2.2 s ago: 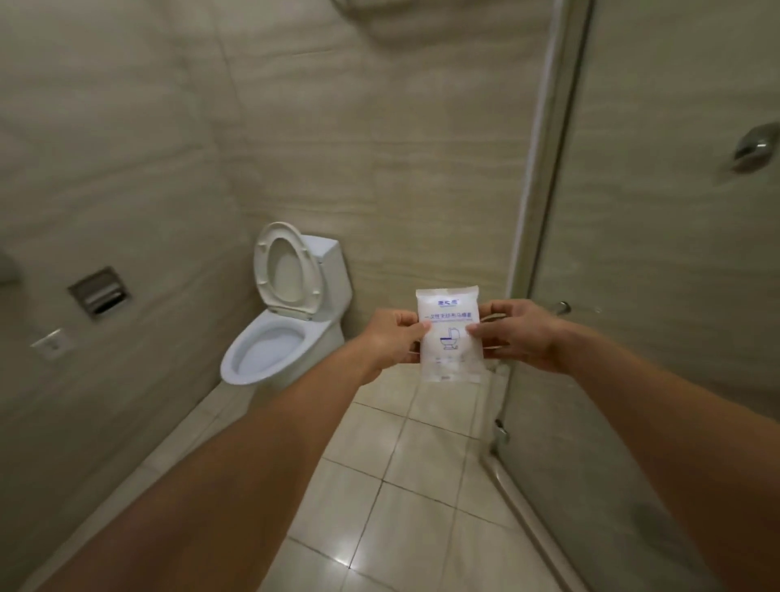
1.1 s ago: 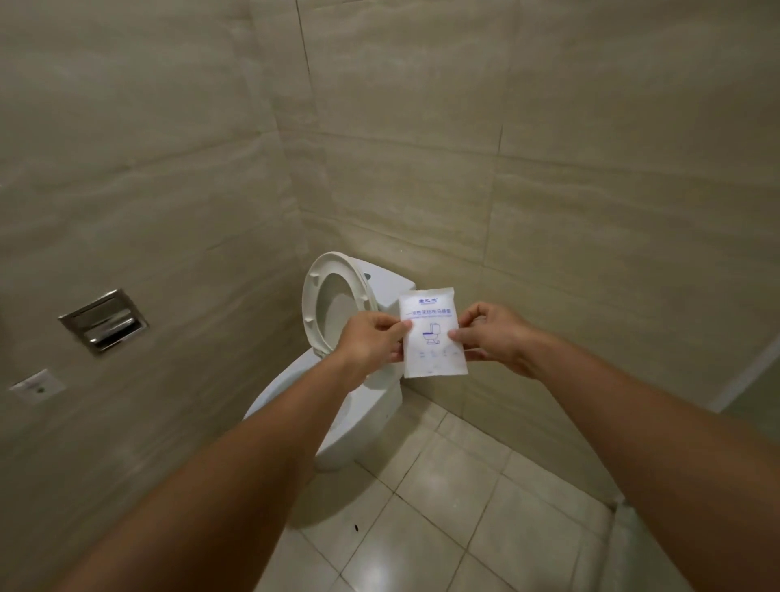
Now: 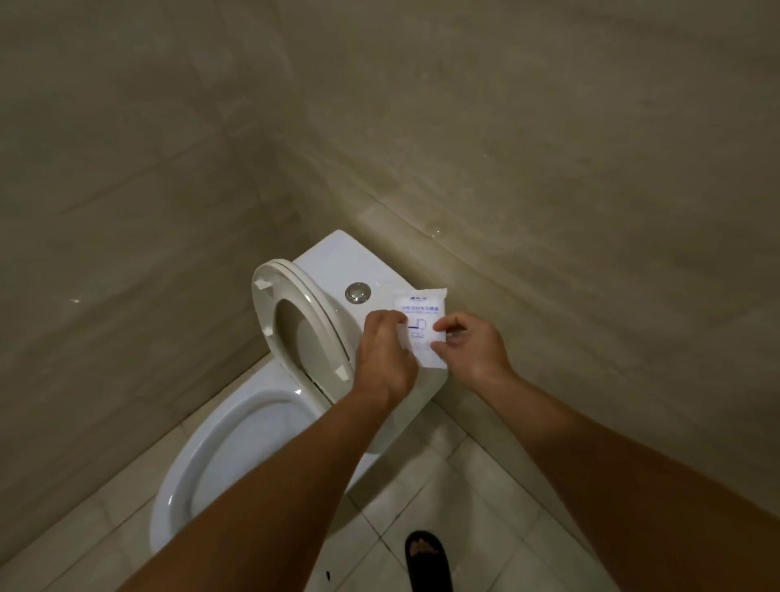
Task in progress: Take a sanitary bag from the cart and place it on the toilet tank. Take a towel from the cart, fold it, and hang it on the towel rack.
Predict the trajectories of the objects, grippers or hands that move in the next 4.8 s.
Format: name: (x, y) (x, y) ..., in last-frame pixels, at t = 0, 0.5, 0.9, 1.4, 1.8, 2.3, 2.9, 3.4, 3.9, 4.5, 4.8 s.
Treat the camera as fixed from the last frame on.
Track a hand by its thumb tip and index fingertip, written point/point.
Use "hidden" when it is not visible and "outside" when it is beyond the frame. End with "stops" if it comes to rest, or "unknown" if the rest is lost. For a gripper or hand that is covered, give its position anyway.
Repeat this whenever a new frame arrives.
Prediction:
white sanitary bag packet with blue print: (420, 327) (402, 311) (404, 305) (378, 384) (324, 551) hidden hidden hidden hidden hidden hidden
left hand: (416, 350)/(402, 316) (412, 350)/(402, 314) (410, 347)/(400, 307) (409, 370)/(400, 295) outside/(549, 540) unknown
right hand: (436, 348)/(437, 333) (417, 341)/(413, 320) (437, 334)/(429, 305) (479, 409)/(500, 316) outside unknown

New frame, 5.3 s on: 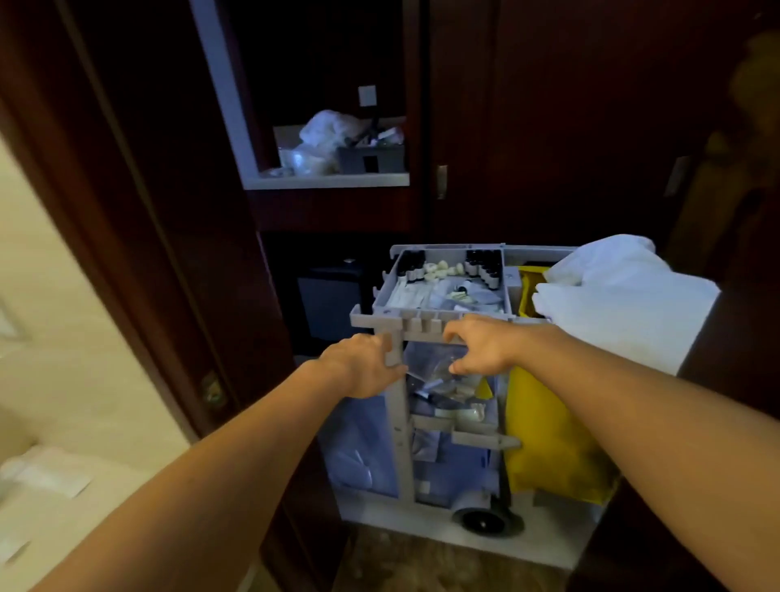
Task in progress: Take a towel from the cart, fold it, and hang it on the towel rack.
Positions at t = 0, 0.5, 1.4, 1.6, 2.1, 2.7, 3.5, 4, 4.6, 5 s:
white hand towel with purple logo: (612, 262) (612, 262) (612, 262) (612, 262) (612, 262) (618, 261) (622, 267) (616, 254) (622, 261) (633, 245)
left hand: (407, 367)/(390, 352) (454, 286)/(445, 276) (468, 259)/(480, 259) (499, 253)/(506, 251) (560, 263)/(567, 260) (595, 274)/(600, 268) (612, 253)/(615, 254) (633, 220)/(626, 244) (625, 233)/(625, 235) (630, 220)/(639, 229)
right hand: (449, 367)/(444, 335) (492, 289)/(487, 283) (508, 270)/(506, 274) (526, 258)/(530, 265) (599, 277)/(603, 269) (607, 282)/(614, 253) (633, 268)/(638, 257) (604, 264)/(592, 242) (654, 236)/(636, 272) (668, 220)/(686, 231)

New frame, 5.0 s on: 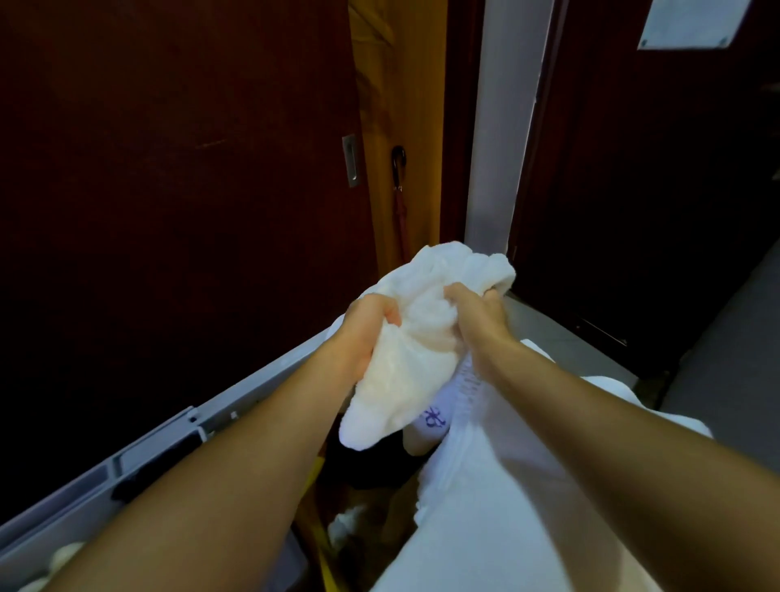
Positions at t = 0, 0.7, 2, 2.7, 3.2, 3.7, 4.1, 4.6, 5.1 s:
white hand towel with purple logo: (417, 336) (402, 340) (404, 379) (353, 351) (349, 327) (229, 373) (146, 521) (79, 551) (128, 531)
left hand: (415, 325)/(411, 308) (379, 275)/(378, 283) (409, 324)/(412, 327) (292, 271)/(288, 286) (224, 239)/(244, 252) (130, 204)/(214, 248) (103, 379)/(3, 392) unknown
right hand: (448, 287)/(465, 284) (450, 292)/(450, 279) (432, 369)/(438, 322) (424, 330)/(413, 337) (436, 295)/(428, 307) (253, 302)/(262, 325) (150, 450)/(166, 427) (118, 429)/(125, 446) (78, 406)/(121, 396)

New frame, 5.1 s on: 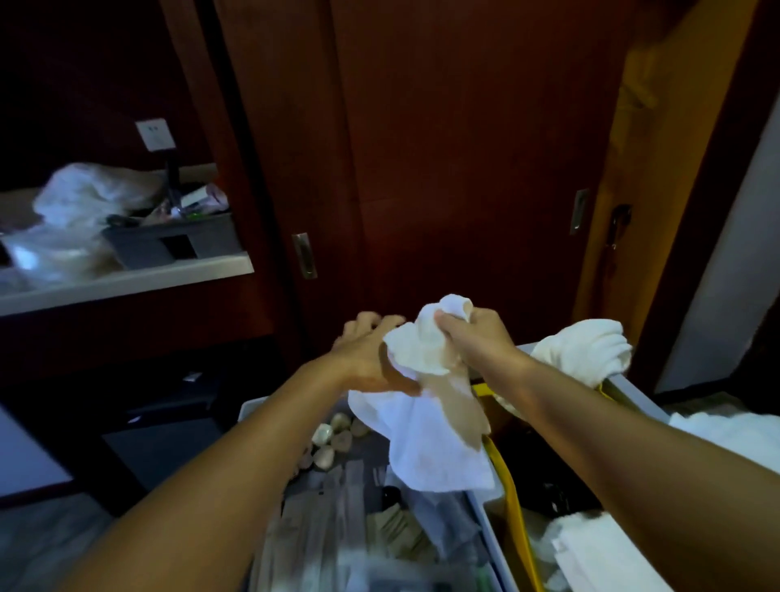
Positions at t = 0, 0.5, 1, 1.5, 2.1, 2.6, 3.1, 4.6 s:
white hand towel with purple logo: (429, 397) (420, 397) (415, 386) (401, 421) (398, 433) (405, 429) (405, 433) (391, 402)
left hand: (424, 385)/(409, 336) (405, 327)/(402, 313) (402, 278)/(391, 275) (414, 351)/(411, 319) (386, 287)/(364, 303) (403, 308)/(388, 292) (362, 288)/(352, 317) (288, 248)/(310, 241)
right hand: (435, 314)/(437, 322) (401, 311)/(401, 313) (416, 296)/(406, 292) (412, 312)/(411, 313) (347, 379)/(373, 375) (398, 309)/(391, 303) (397, 306)/(397, 310) (378, 263)/(387, 264)

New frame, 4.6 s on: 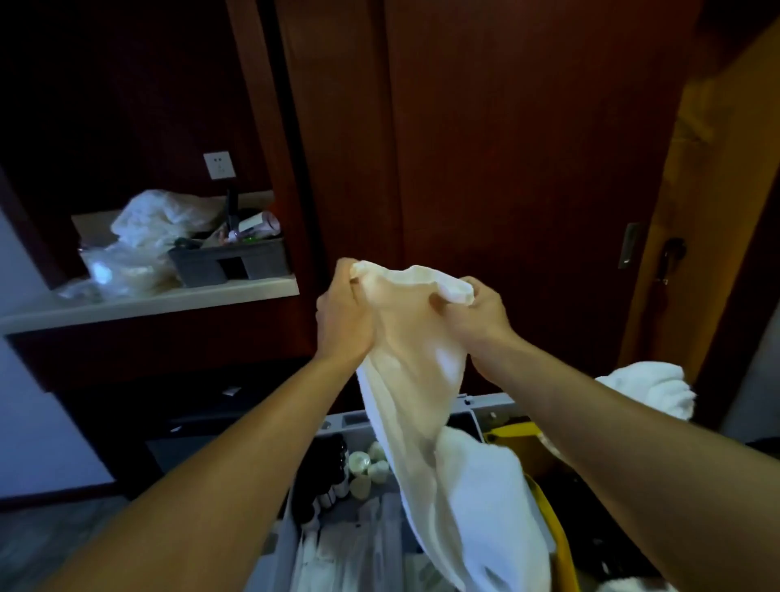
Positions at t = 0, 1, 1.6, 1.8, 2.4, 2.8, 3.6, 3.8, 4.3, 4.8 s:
white hand towel with purple logo: (441, 439) (452, 234) (421, 219) (420, 226) (415, 241) (424, 259) (422, 267) (431, 285) (418, 323) (427, 309)
left hand: (346, 279)/(366, 273) (372, 11)/(376, 34) outside outside outside (331, 47)/(349, 52) (384, 138)/(400, 156) (370, 145)/(393, 157) (397, 179)/(412, 185) (388, 164)/(372, 173)
right hand: (431, 296)/(441, 298) outside/(512, 22) outside outside (479, 52)/(463, 70) (460, 81)/(457, 76) (458, 72)/(449, 95) (480, 77)/(434, 127) (443, 159)/(436, 172) (463, 170)/(466, 188)

